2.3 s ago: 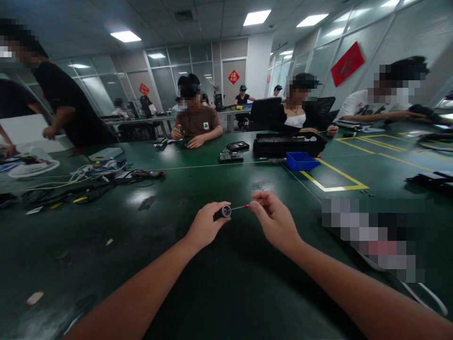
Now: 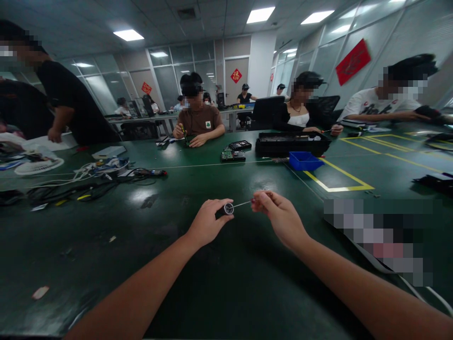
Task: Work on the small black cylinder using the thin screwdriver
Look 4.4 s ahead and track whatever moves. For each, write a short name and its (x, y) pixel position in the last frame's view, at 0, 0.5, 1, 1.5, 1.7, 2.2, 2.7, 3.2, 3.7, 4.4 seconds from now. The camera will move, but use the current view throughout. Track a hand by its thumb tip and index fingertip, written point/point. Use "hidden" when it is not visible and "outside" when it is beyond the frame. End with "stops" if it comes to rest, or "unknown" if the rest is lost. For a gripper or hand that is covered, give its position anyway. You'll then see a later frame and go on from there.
small round end cap: (229, 209) (230, 209) (228, 209) (229, 210) (230, 213) (229, 211) (228, 208) (229, 208) (228, 207) (261, 237)
right hand: (259, 193)/(253, 198) (260, 194)/(255, 197) (254, 201)/(251, 202) (255, 203)/(249, 204) (254, 200)/(250, 208) (256, 201)/(251, 199) (262, 190)/(257, 196) (261, 193)/(257, 196) stops

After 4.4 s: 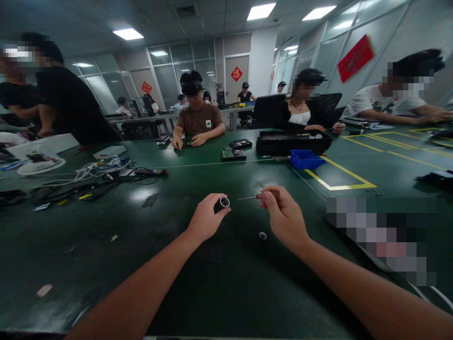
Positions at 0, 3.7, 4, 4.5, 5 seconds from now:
small black cylinder: (222, 204) (55, 229) (137, 206) (220, 205) (223, 209)
thin red-handled screwdriver: (258, 196) (254, 195) (254, 196) (254, 195) (254, 206)
small round end cap: (263, 236) hidden hidden (220, 204) (226, 208)
left hand: (228, 209)/(228, 197) (64, 219)/(65, 216) (140, 202)/(145, 193) (222, 204)/(230, 198) (226, 215)/(231, 203)

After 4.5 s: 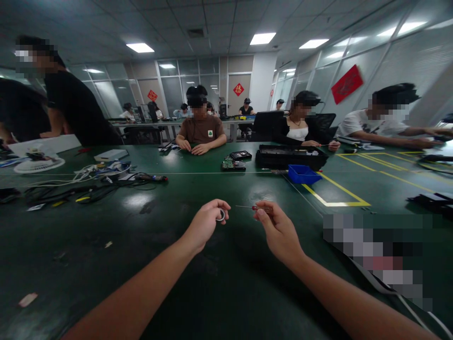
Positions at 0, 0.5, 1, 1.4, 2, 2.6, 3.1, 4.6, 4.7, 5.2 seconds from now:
thin red-handled screwdriver: (254, 208) (254, 219) (250, 216) (249, 217) (250, 220) (255, 215) (249, 218) (253, 217) (254, 216) (259, 212)
small round end cap: (221, 215) (226, 219) (228, 219) (229, 220) (229, 221) (230, 221) (228, 219) (235, 225) stops
left hand: (222, 215)/(230, 210) (225, 226)/(230, 214) (228, 226)/(233, 211) (229, 227)/(233, 212) (230, 227)/(234, 213) (231, 227)/(235, 213) (229, 225)/(232, 211) (227, 226)/(229, 212) (226, 224)/(227, 211) (237, 220)/(232, 213)
right hand: (258, 210)/(255, 205) (261, 213)/(256, 210) (257, 214)/(252, 211) (255, 216)/(250, 214) (256, 216)/(247, 214) (264, 202)/(258, 208) (251, 217)/(249, 213) (258, 215)/(255, 215) (258, 215)/(256, 214) (264, 212)/(261, 209)

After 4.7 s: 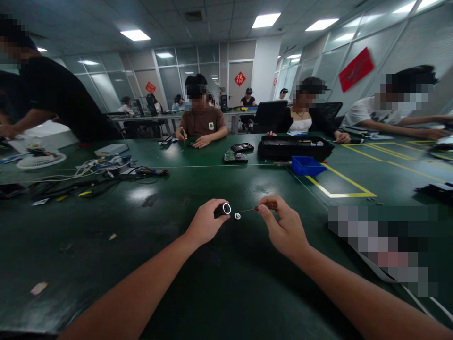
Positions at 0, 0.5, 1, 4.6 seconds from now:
small black cylinder: (222, 210) (226, 207) (235, 211) (33, 239)
left hand: (228, 216)/(229, 203) (238, 212)/(234, 205) (241, 216)/(237, 213) (52, 228)/(59, 222)
right hand: (261, 206)/(258, 206) (267, 203)/(263, 200) (268, 202)/(265, 199) (261, 204)/(257, 202)

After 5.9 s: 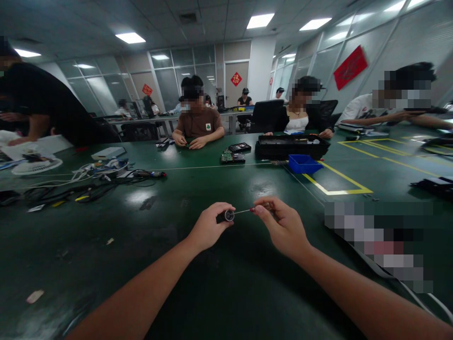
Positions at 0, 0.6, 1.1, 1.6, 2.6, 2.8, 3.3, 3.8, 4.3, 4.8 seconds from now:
right hand: (256, 207)/(253, 206) (253, 206)/(256, 210) (254, 210)/(249, 214) (254, 207)/(250, 204) (254, 206)/(251, 205) (255, 206)/(252, 205) (253, 207)/(252, 207) (255, 209)/(248, 210) (256, 200)/(253, 202) (259, 197)/(255, 201)

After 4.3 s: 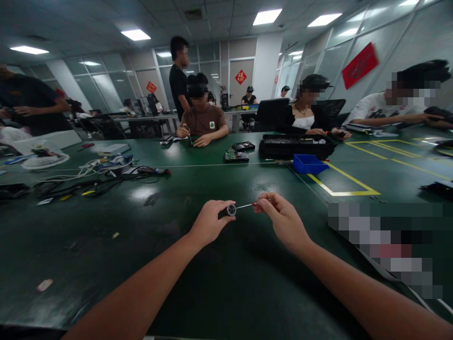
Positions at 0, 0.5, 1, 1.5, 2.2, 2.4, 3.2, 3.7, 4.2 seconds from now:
right hand: (261, 199)/(258, 201) (265, 196)/(259, 199) (260, 203)/(256, 202) (259, 200)/(258, 203) (256, 205)/(250, 209) (256, 206)/(252, 199) (265, 192)/(261, 199) (258, 201)/(255, 203) (258, 205)/(251, 208)

